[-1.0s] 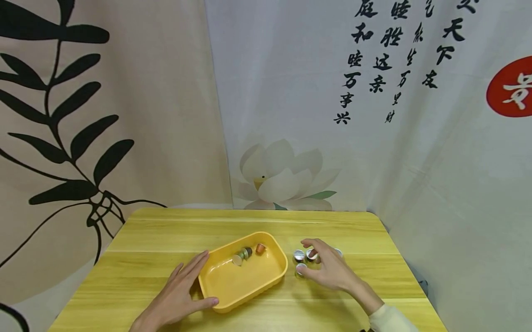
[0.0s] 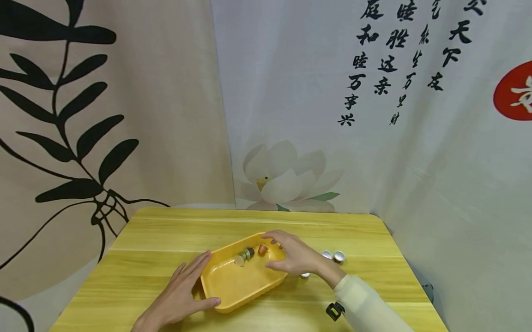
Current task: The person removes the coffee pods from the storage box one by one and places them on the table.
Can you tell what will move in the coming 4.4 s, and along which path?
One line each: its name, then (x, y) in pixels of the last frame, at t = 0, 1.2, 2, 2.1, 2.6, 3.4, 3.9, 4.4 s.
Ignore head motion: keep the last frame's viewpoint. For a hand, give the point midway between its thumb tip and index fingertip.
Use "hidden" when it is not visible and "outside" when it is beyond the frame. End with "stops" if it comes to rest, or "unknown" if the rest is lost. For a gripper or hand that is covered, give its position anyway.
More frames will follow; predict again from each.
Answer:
right hand: (259, 250) (236, 260) (233, 266) (234, 267) (235, 269) stops

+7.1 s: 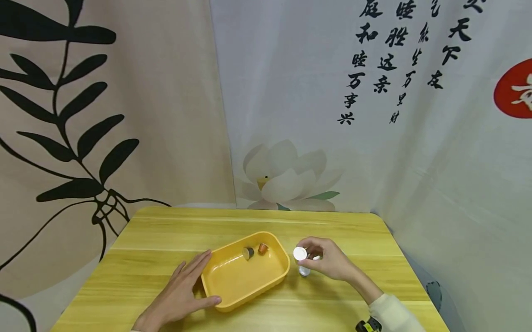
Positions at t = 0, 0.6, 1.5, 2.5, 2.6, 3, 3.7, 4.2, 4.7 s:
gold coffee pod: (300, 254) (321, 260) (319, 268) stops
right hand: (292, 257) (312, 262) (312, 271) (311, 270) (311, 270) (311, 270) (311, 271) (315, 270) (321, 258)

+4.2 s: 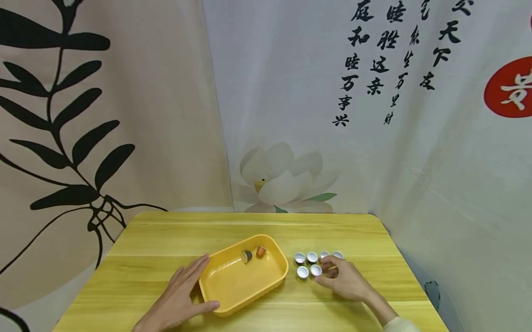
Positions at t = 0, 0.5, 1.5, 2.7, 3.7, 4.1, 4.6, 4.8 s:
right hand: (313, 272) (318, 259) (289, 247) (246, 253) (240, 263) (238, 265) (239, 268) (240, 269)

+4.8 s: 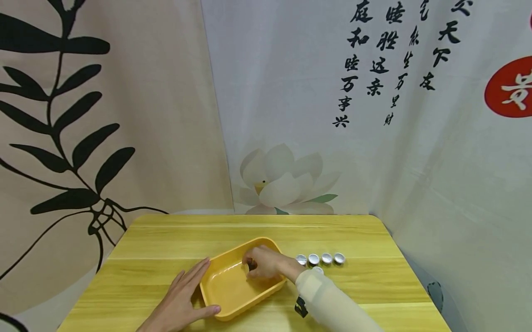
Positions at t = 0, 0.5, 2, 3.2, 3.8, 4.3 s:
dark olive coffee pod: (249, 267) (250, 267) (253, 262) (280, 257) (301, 260) (316, 259)
right hand: (241, 271) (241, 273) (246, 265) (273, 260) (294, 262) (310, 261)

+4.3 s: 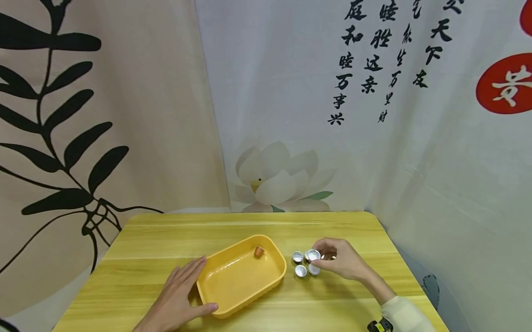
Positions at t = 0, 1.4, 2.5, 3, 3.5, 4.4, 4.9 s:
dark olive coffee pod: (313, 255) (330, 265) stops
right hand: (306, 258) (321, 267) (320, 269) (319, 269) (319, 269) (325, 262) (316, 252)

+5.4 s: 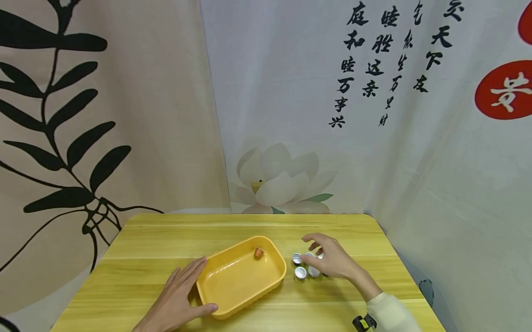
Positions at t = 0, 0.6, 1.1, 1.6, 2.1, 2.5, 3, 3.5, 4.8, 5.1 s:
copper coffee pod: (258, 253) (258, 253) (258, 253) (258, 253) (257, 258) (251, 263) (248, 267) (249, 269) (262, 256) (273, 256)
right hand: (296, 248) (267, 245) (255, 249) (252, 257) (251, 261) (246, 269) (244, 271) (244, 273) (254, 260) (264, 259)

